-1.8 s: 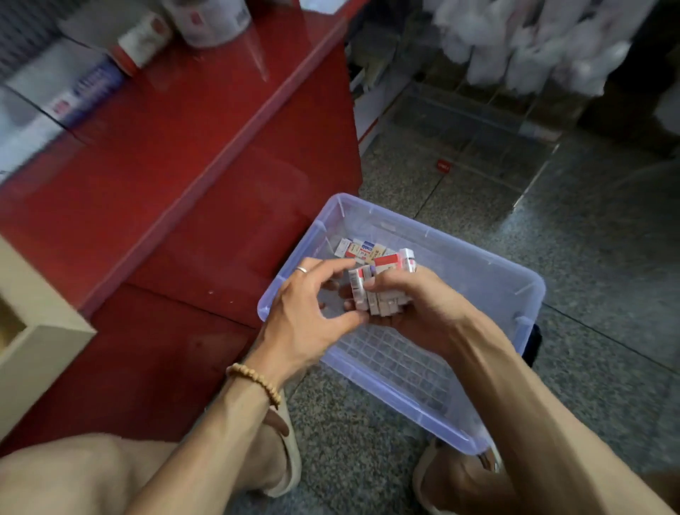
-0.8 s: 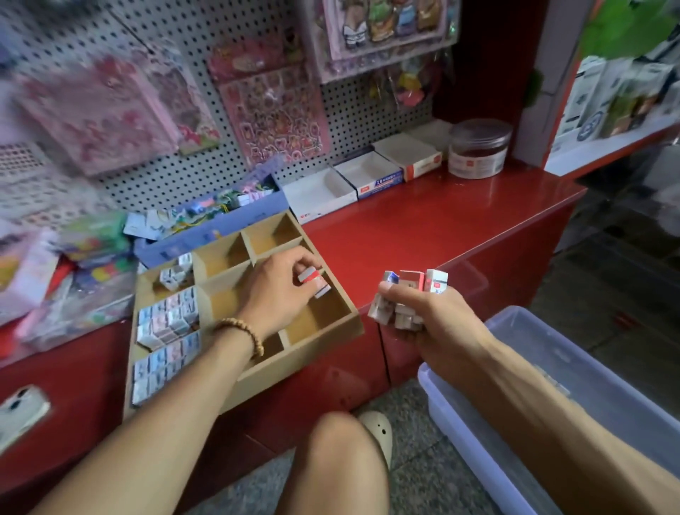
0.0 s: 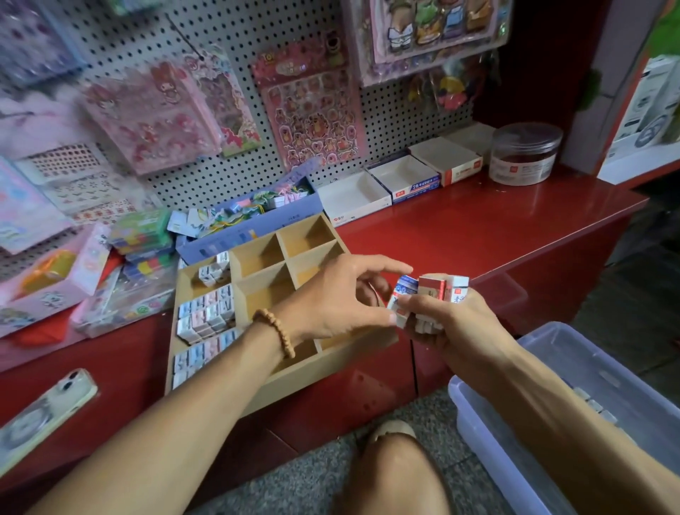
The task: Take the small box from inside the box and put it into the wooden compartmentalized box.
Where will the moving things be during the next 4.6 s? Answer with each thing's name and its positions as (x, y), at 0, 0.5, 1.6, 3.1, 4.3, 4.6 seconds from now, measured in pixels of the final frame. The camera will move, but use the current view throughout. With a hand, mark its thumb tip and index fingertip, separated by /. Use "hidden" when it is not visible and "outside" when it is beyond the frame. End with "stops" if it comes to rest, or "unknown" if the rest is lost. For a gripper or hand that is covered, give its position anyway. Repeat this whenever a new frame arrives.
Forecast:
bunch of small eraser boxes: (436, 301) (433, 295) (422, 296) (433, 299) (373, 301) (375, 308)
small blue and white box: (403, 298) (320, 241) (330, 245) stops
small red and white box: (430, 291) (416, 288) (388, 289) hidden hidden hidden
small beige box: hidden hidden hidden (342, 280) (286, 270) (275, 268)
small white and navy box: (458, 290) (449, 284) (439, 289) (448, 302) (356, 291) (362, 299)
left hand: (396, 320)/(412, 274) (326, 248)/(325, 222) (383, 279)/(388, 268) (341, 273)/(348, 263) (319, 257)/(323, 260) (356, 291)/(360, 290)
right hand: (391, 301)/(400, 289) (415, 287)/(411, 285) (389, 290)/(386, 289) (430, 275)/(417, 279) (348, 295)/(353, 291) (351, 295)/(355, 294)

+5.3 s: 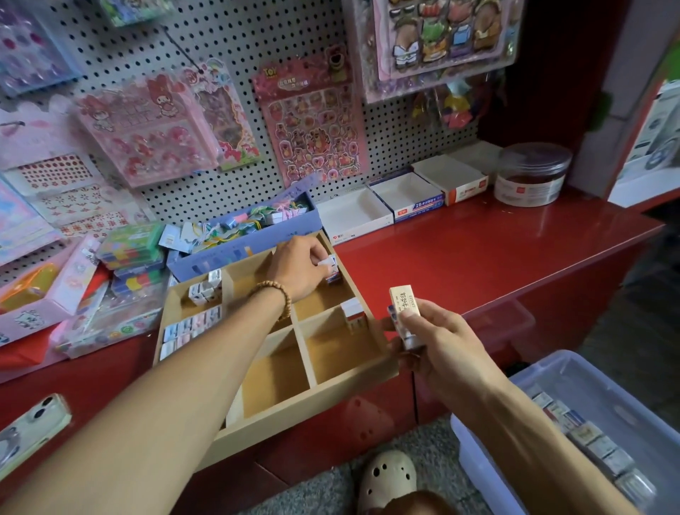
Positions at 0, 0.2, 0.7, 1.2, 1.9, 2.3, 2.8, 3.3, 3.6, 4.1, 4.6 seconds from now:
small beige box: (405, 305) (406, 301) (375, 304) (252, 297) (267, 294) (268, 293) hidden hidden hidden (275, 295) (275, 295)
small blue and white box: hidden hidden hidden (371, 315) (352, 306) (351, 301) (348, 280) (331, 271) stops
left hand: (331, 266)/(328, 262) (331, 265)/(328, 259) (375, 302)/(375, 292) (264, 296)/(253, 289) (279, 294)/(268, 282) (278, 285)/(265, 263) (352, 272)/(359, 254) (337, 265)/(342, 256) (343, 268)/(346, 254) (444, 283)/(450, 277) (617, 504)/(637, 502)
right hand: (398, 312)/(382, 306) (401, 308)/(387, 303) (371, 312)/(367, 304) (370, 310)/(363, 309) (354, 316)/(354, 312) (355, 311)/(355, 306) (373, 296)/(365, 295) (459, 328)/(447, 322) (468, 342)/(454, 332) (541, 353)/(527, 342) outside

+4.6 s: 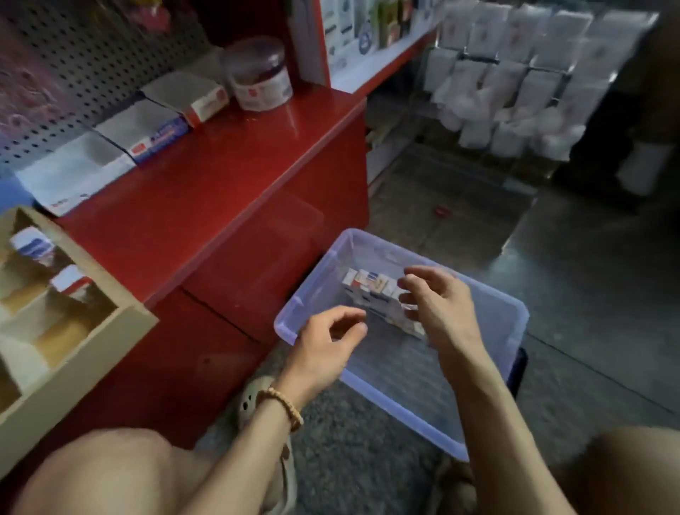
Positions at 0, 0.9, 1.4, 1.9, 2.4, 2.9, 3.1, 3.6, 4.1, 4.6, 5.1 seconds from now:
bunch of small eraser boxes: hidden (416, 303) (412, 309) (411, 304) (370, 287) (295, 266) (251, 261) (184, 261) (24, 295) (16, 289) (42, 287)
small beige box: hidden hidden hidden (400, 303) (345, 292) (231, 266) (183, 258) (85, 264) outside outside outside
small blue and white box: hidden hidden hidden hidden hidden (250, 255) (203, 246) (126, 249) outside outside outside
left hand: (362, 325)/(369, 317) (385, 342)/(387, 337) (382, 342)/(384, 337) (384, 326)/(383, 312) (363, 308)/(344, 279) (264, 278)/(247, 249) (219, 271)/(207, 249) (92, 264)/(122, 249) outside outside outside
right hand: (404, 277)/(396, 273) (404, 289)/(412, 310) (396, 300)/(412, 309) (404, 300)/(397, 296) (348, 275)/(337, 283) (251, 271)/(268, 251) (211, 260)/(217, 246) (125, 260)/(129, 255) outside outside outside/(6, 264)

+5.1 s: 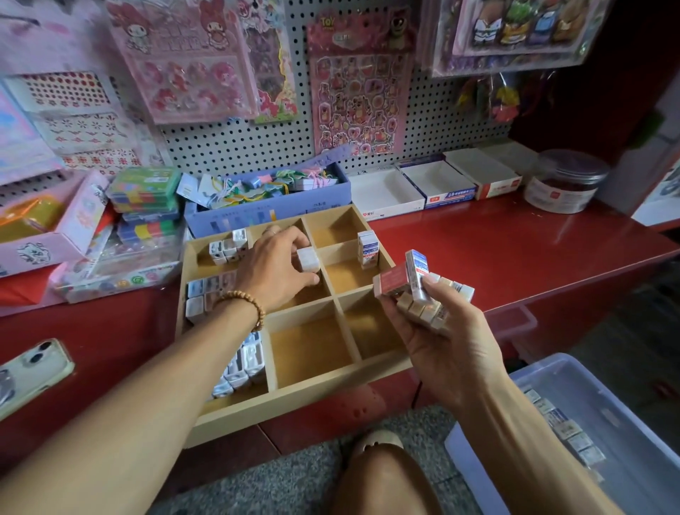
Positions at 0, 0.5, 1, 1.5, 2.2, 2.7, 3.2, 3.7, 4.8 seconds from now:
bunch of small eraser boxes: (433, 301) (451, 308) (495, 330) (503, 339) (507, 325) (498, 320) (439, 303) (416, 301) (427, 307)
small red and white box: (392, 280) (404, 283) (398, 295) (404, 305) stops
small blue and white box: (416, 274) (433, 279) (465, 309) (466, 321) (368, 251) (374, 246) (377, 252) stops
small beige box: hidden hidden hidden hidden (475, 318) (466, 316) (408, 305) (370, 300) (313, 272)
left hand: (319, 276)/(307, 249) (406, 296)/(409, 277) (401, 303)/(402, 288) (429, 289)/(420, 270) (370, 251)/(368, 237) (383, 254)/(372, 233) (413, 311)/(428, 289) (362, 308)/(363, 288) (323, 283)/(315, 263)
right hand: (418, 277)/(405, 266) (427, 284)/(414, 275) (460, 314)/(466, 299) (471, 332)/(467, 308) (471, 332)/(474, 301) (458, 332)/(465, 299) (396, 326)/(411, 295) (372, 329)/(378, 302) (428, 318)/(395, 291)

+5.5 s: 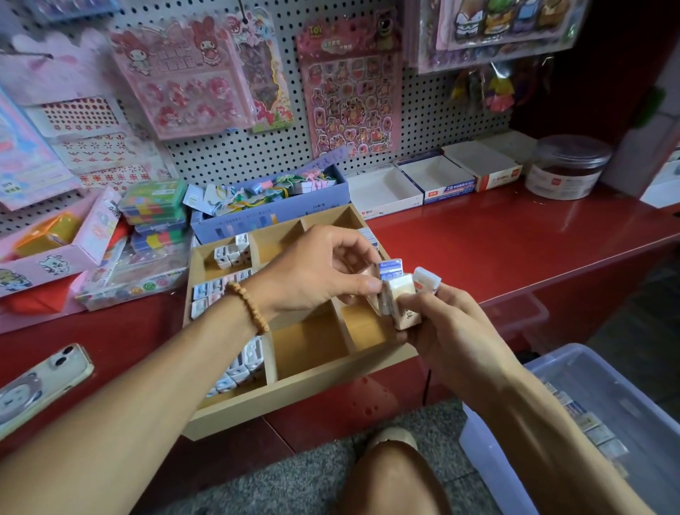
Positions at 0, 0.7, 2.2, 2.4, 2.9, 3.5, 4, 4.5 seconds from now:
small beige box: (374, 289) (308, 276) (316, 285) (316, 285) (316, 285) (316, 285) hidden hidden
small blue and white box: (390, 275) (381, 285) (368, 263) (364, 253) (373, 256) stops
small beige box: (403, 301) (396, 305) (415, 305) (426, 299) (421, 293) (326, 265) (317, 281) (318, 284)
small white and navy box: (426, 281) (417, 290) (443, 284) (457, 287) (465, 289) (430, 291) (418, 295) (407, 285)
left hand: (379, 286)/(379, 271) (306, 278)/(308, 268) (361, 253)/(363, 245) (358, 253)/(360, 241) (382, 232)/(371, 234) (323, 268)/(323, 253) (321, 288)/(318, 277) (364, 259)/(359, 261)
right hand: (394, 299)/(375, 284) (389, 300)/(374, 293) (414, 293)/(405, 291) (426, 295)/(420, 289) (423, 291)/(419, 287) (419, 303)/(406, 301) (414, 305)/(429, 298) (411, 291)/(418, 284)

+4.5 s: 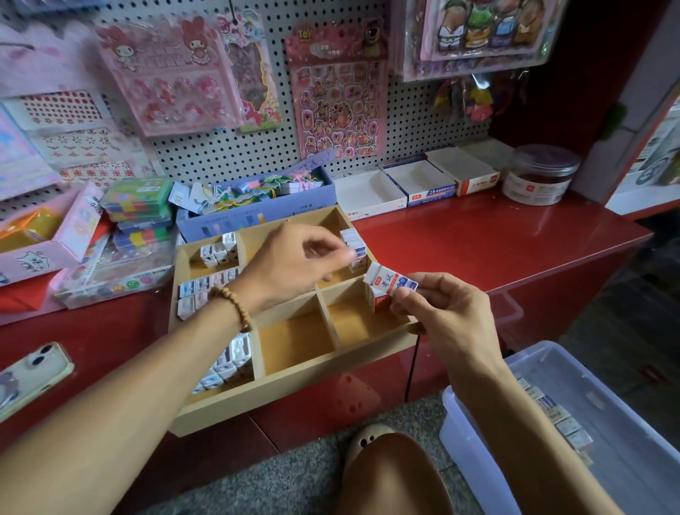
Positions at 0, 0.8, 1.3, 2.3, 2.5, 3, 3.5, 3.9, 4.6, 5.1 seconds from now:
small white and navy box: (391, 282) (357, 253) stops
bunch of small eraser boxes: hidden hidden hidden hidden hidden (585, 435) (575, 434) (578, 432) (647, 465) (659, 428)
left hand: (351, 258)/(346, 259) (363, 246)/(363, 237) (366, 252)/(368, 236) (566, 455)/(570, 434) (564, 507)/(567, 492) (558, 496)/(548, 476) (550, 493)/(532, 476) (543, 492)/(530, 478) (560, 473)/(550, 470) (655, 431)/(634, 391)
right hand: (395, 288)/(401, 282) (458, 296)/(453, 283) (474, 318)/(465, 304) (636, 437)/(627, 435) (671, 504)/(662, 498) (586, 494)/(574, 494) (566, 418)/(581, 464) (571, 416)/(571, 449) (650, 464)/(613, 449) (666, 429)/(607, 394)

